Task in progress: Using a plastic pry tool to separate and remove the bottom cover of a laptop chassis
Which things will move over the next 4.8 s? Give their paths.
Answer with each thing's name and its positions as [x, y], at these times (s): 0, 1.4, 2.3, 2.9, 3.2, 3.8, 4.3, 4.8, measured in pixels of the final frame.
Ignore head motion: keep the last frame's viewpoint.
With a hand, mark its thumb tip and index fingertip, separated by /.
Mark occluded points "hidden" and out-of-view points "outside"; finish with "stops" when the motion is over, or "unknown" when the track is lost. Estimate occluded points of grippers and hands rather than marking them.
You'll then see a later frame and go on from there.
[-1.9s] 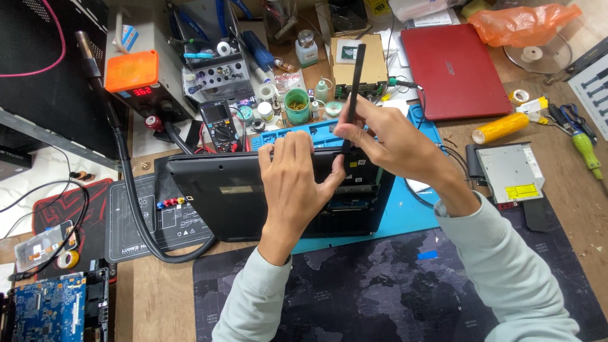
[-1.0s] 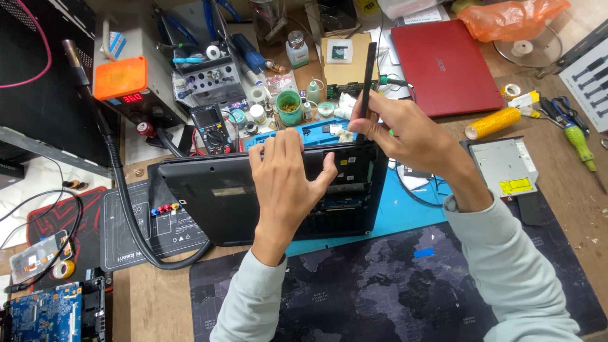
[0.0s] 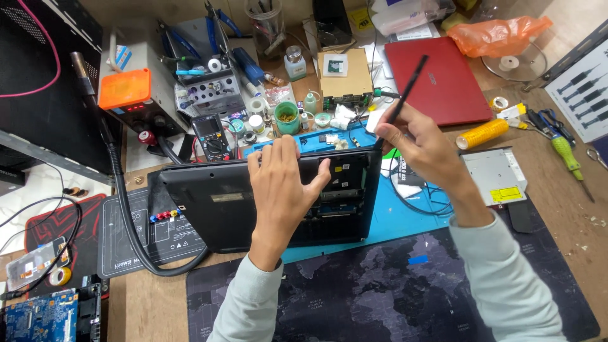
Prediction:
black plastic pry tool: [402, 101] [421, 173] [413, 195] [403, 213] [398, 213] [386, 202] [398, 196] [403, 180]
left hand: [329, 164]/[298, 162] [331, 168]/[299, 168] [332, 176]/[299, 175] [332, 173]/[300, 172] [331, 170]/[300, 168] [326, 151]/[297, 148] [302, 133]/[278, 129] [266, 127]/[246, 139]
right hand: [378, 126]/[375, 127] [400, 178]/[395, 183] [396, 200]/[390, 202] [381, 218]/[379, 220] [378, 219]/[376, 221] [381, 217]/[372, 226] [365, 220]/[389, 220] [367, 208]/[393, 208]

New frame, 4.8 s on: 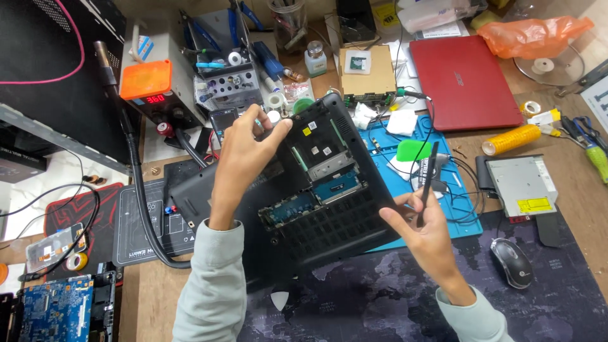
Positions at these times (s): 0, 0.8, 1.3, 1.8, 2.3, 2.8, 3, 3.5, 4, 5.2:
black plastic pry tool: [427, 185] [456, 163] [464, 189] [406, 222] [426, 165] [351, 107] [312, 117] [312, 110] [347, 101] [410, 129]
black laptop body: [287, 193] [324, 222] [330, 220] [322, 216] [337, 212] [352, 198] [347, 200] stops
black laptop bottom cover: [287, 193] [324, 222] [328, 220] [320, 216] [337, 212] [350, 201] [345, 203] stops
left hand: [287, 123]/[266, 135] [281, 153]/[279, 165] [284, 152]/[286, 171] [265, 149]/[255, 175] [273, 175]/[267, 176] [300, 220]/[315, 232] [297, 222]/[315, 236] [286, 211]/[285, 219] [330, 184]/[312, 161] [340, 189]/[313, 165]
right hand: [386, 212]/[415, 213] [422, 188]/[440, 195] [411, 218]/[441, 211] [362, 251]/[392, 246] [387, 183]/[413, 184] [341, 162]/[363, 138] [325, 179]/[343, 156] [322, 175]/[340, 155] [360, 131]/[350, 150] [371, 165]/[380, 157]

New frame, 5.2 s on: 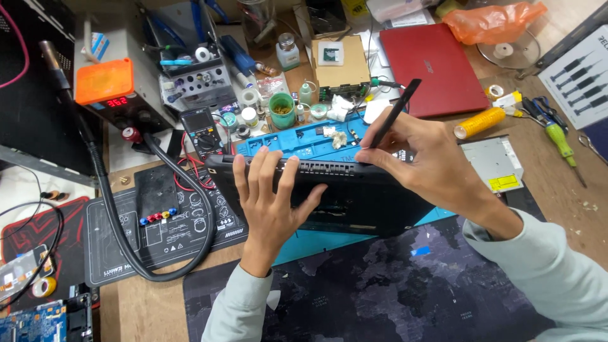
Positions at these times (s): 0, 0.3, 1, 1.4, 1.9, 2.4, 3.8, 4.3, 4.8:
black plastic pry tool: [391, 118] [396, 115] [381, 106] [346, 104] [320, 100] [282, 99] [258, 101] [258, 102] [335, 122]
left hand: [325, 183]/[295, 161] [325, 182]/[295, 161] [325, 182]/[294, 161] [324, 186]/[293, 163] [292, 183]/[260, 155] [284, 181]/[252, 158] [285, 179]/[240, 155] [285, 182]/[239, 155] [282, 179]/[250, 152]
right hand: [355, 157]/[363, 148] [360, 156]/[369, 148] [347, 144]/[357, 137] [315, 144]/[323, 138] [292, 141]/[302, 135] [258, 143]/[262, 132] [240, 137]/[245, 127] [234, 140]/[239, 129] [319, 133]/[322, 142]

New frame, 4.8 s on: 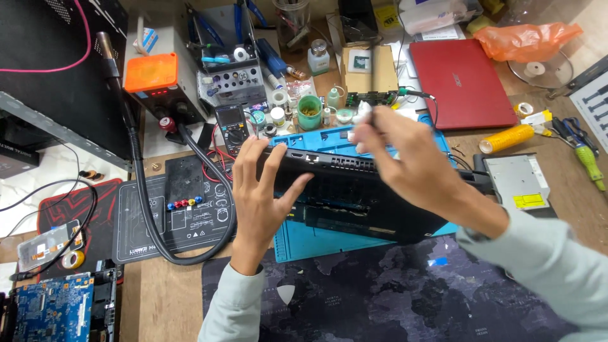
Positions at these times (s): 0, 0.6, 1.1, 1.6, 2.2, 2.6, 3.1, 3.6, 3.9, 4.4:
black plastic pry tool: [371, 122] [496, 181] [455, 183] [430, 180] [423, 184] [408, 186] [411, 183] [420, 176] [424, 176] [430, 177]
black laptop body: [359, 194] [374, 186] [350, 195] [345, 211] [348, 218] [339, 219] [331, 220] [338, 224] stops
black laptop bottom cover: [359, 199] [363, 192] [342, 200] [341, 213] [343, 220] [338, 219] [334, 220] [338, 220] [338, 219] [341, 216]
left hand: [310, 174]/[284, 145] [314, 163]/[288, 135] [296, 160]/[270, 152] [290, 162]/[275, 168] [289, 173]/[282, 173] [283, 216]/[264, 186] [273, 221]/[253, 194] [270, 221]/[254, 194] [270, 220]/[256, 195] [269, 219]/[259, 195]
right hand: [355, 130]/[355, 139] [455, 197]/[473, 206] [417, 199]/[441, 206] [402, 202]/[424, 204] [406, 209]/[424, 215] [395, 210]/[416, 216] [393, 205]/[413, 207] [409, 202]/[420, 203] [410, 203]/[422, 204] [412, 199]/[427, 202]

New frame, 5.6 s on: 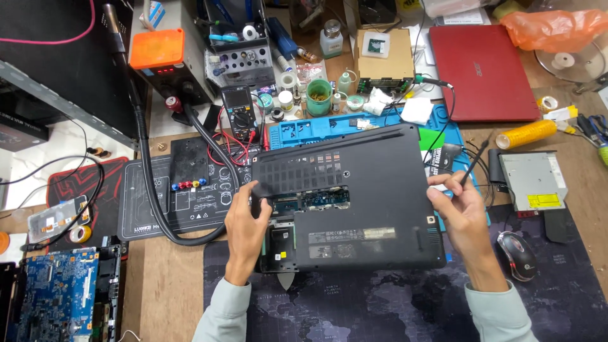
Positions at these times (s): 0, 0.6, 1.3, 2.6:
black plastic pry tool: [472, 166] [462, 169] [452, 193] [362, 157]
black laptop bottom cover: [344, 200] [310, 179] [292, 201] [277, 201]
left hand: [264, 201]/[257, 182] [216, 186]/[184, 156] [223, 196]/[165, 170] [203, 127]/[228, 127]
right hand: [435, 190]/[458, 195] [412, 195]/[444, 202] [406, 215]/[431, 222] [364, 165]/[366, 157]

